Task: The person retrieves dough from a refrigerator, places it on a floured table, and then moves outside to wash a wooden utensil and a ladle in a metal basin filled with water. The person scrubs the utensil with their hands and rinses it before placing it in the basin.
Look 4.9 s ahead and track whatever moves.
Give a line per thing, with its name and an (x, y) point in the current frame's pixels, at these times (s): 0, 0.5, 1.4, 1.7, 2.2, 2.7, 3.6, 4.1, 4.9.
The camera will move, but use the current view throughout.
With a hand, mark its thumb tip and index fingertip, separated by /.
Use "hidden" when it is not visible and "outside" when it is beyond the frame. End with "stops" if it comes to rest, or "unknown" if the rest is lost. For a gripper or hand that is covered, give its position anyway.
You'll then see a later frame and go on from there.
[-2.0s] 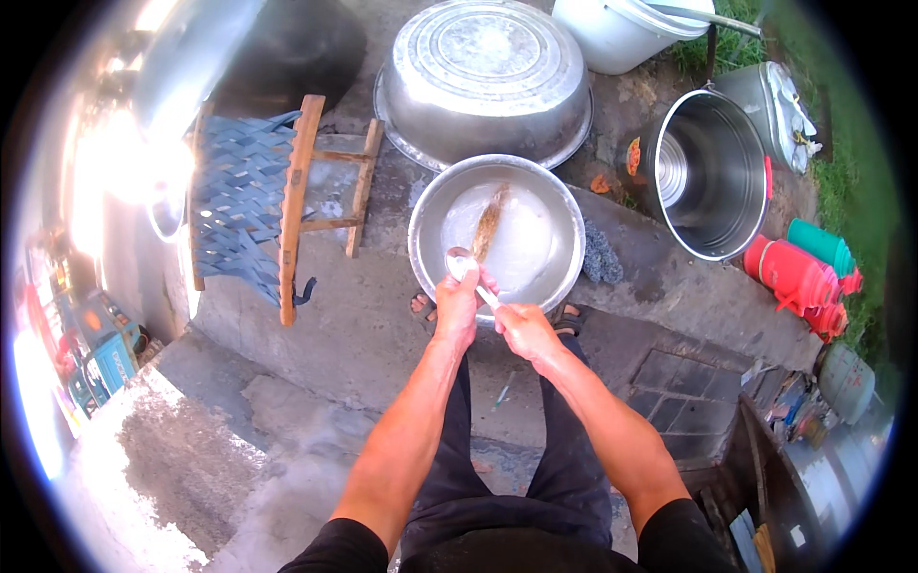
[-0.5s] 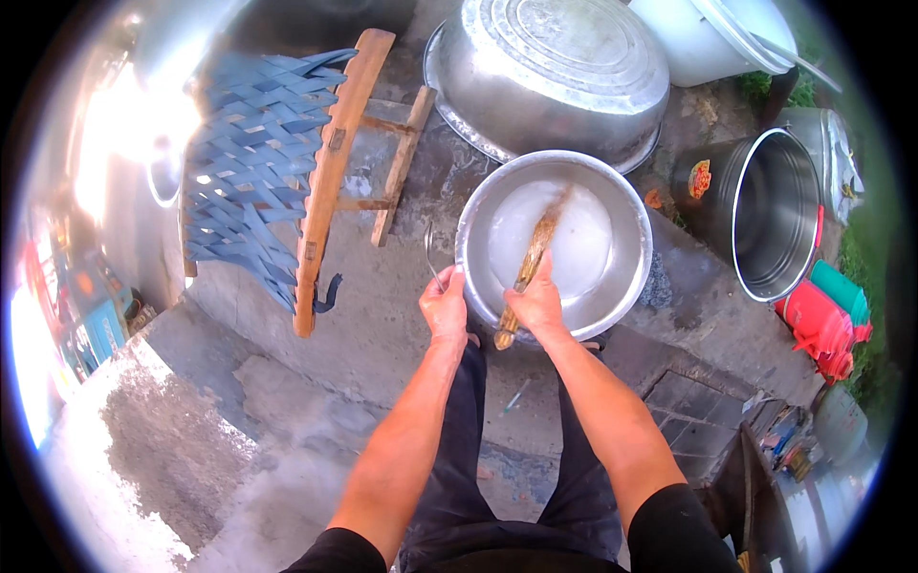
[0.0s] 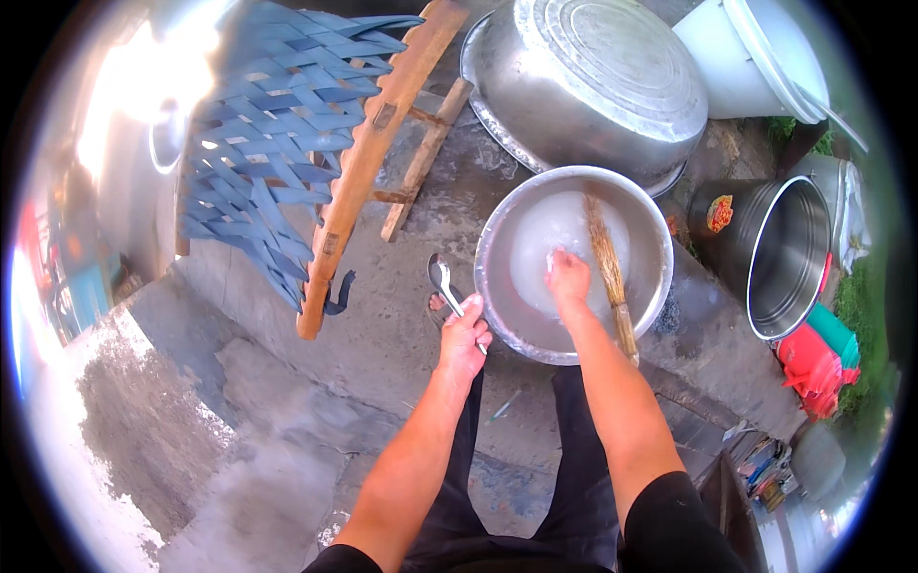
round metal wash basin: (574, 265) (574, 265) (580, 278) (580, 278) (578, 273) (587, 277) (577, 272) (585, 280) (577, 279)
straw scrubbing brush: (611, 275) (611, 275) (611, 275) (611, 275) (611, 275) (608, 339) (528, 363) (552, 357) (639, 347)
metal spoon: (450, 295) (449, 290) (465, 284) (464, 281) (475, 284) (480, 256) hidden hidden hidden
left hand: (477, 297)/(477, 296) (481, 304)/(482, 309) (500, 308)/(493, 312) (497, 307)/(491, 311) (502, 315)/(497, 316) (490, 272)/(484, 279) (496, 282)/(483, 286) (500, 291)/(496, 286) (491, 292)/(486, 282)
right hand: (549, 259)/(556, 246) (471, 236)/(479, 219) (511, 219)/(516, 206) (534, 214)/(540, 188) (552, 244)/(576, 225) (600, 376)/(616, 352) (528, 370)/(518, 360) (557, 369)/(561, 354) (634, 405)/(647, 375)

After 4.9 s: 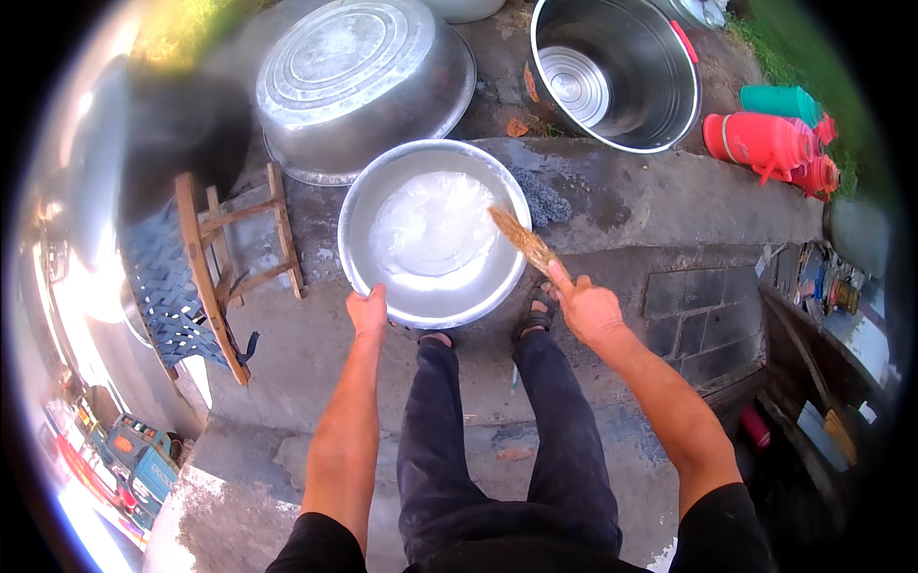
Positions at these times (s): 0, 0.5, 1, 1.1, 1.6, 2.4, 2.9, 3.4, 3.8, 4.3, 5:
round metal wash basin: (435, 233) (447, 250) (447, 256) (448, 259) (449, 261) (450, 253) (468, 256) (467, 279) (572, 277) (711, 187) (744, 54)
straw scrubbing brush: (534, 251) (415, 300) (419, 294) (428, 323) (501, 339) (446, 268) (469, 290) (651, 430) (831, 498) (831, 422) (761, 423)
metal spoon: hidden hidden (354, 266) (354, 273) (352, 274) (351, 258) (348, 263) (314, 307) hidden hidden hidden
left hand: (384, 288)/(381, 282) (386, 297)/(386, 295) (387, 303)/(389, 298) (390, 309)/(392, 303) (391, 310)/(389, 302) (389, 300)/(390, 290) (394, 311)/(393, 299) (386, 364)/(378, 342) (479, 385)/(467, 349) (647, 377)/(633, 347) (784, 105)/(780, 93)
right hand: (561, 306)/(551, 271) (450, 332)/(445, 306) (459, 329)/(459, 297) (449, 336)/(448, 312) (500, 334)/(504, 312) (473, 303)/(469, 277) (464, 286)/(463, 253) (576, 381)/(569, 326) (758, 455)/(756, 406) (784, 424)/(783, 417) (735, 437)/(734, 440)

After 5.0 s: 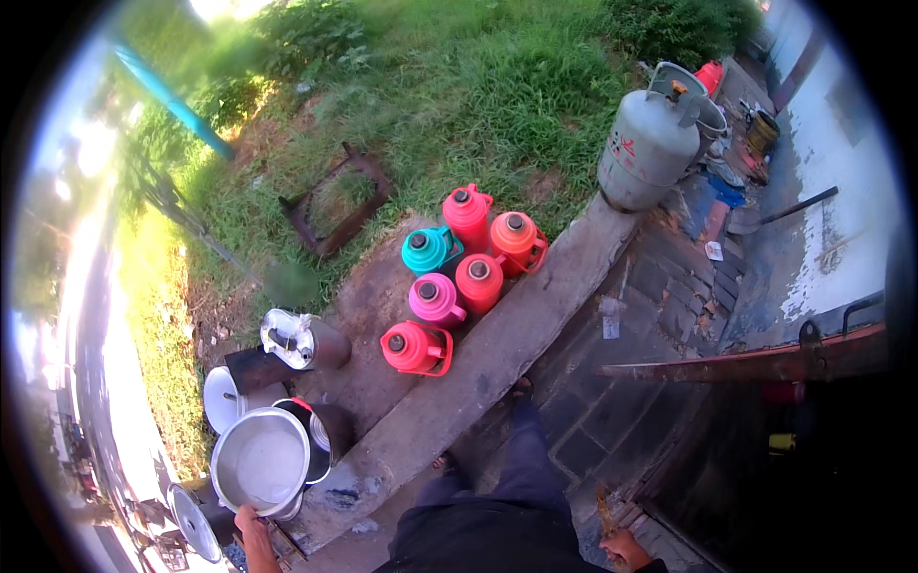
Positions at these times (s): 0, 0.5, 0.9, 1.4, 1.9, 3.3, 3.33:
round metal wash basin: (261, 461) (299, 109) (249, 153) (315, 352) (364, 466) (754, 445) (761, 439)
straw scrubbing brush: (608, 523) (662, 453) (637, 437) (608, 401) (452, 451) (783, 491) (788, 486)
metal spoon: hidden hidden hidden hidden (294, 505) (765, 386) (773, 379)
left hand: (250, 504)/(248, 503) (259, 116)/(249, 119) (216, 203)/(215, 207) (303, 429)/(299, 421) (341, 522)/(334, 510) (744, 422)/(746, 418) (751, 416)/(753, 413)
right hand: (600, 543)/(604, 543) (642, 471)/(646, 472) (632, 460)/(635, 459) (620, 445)/(624, 435) (497, 485)/(499, 480) (767, 513)/(760, 511) (772, 510)/(764, 510)

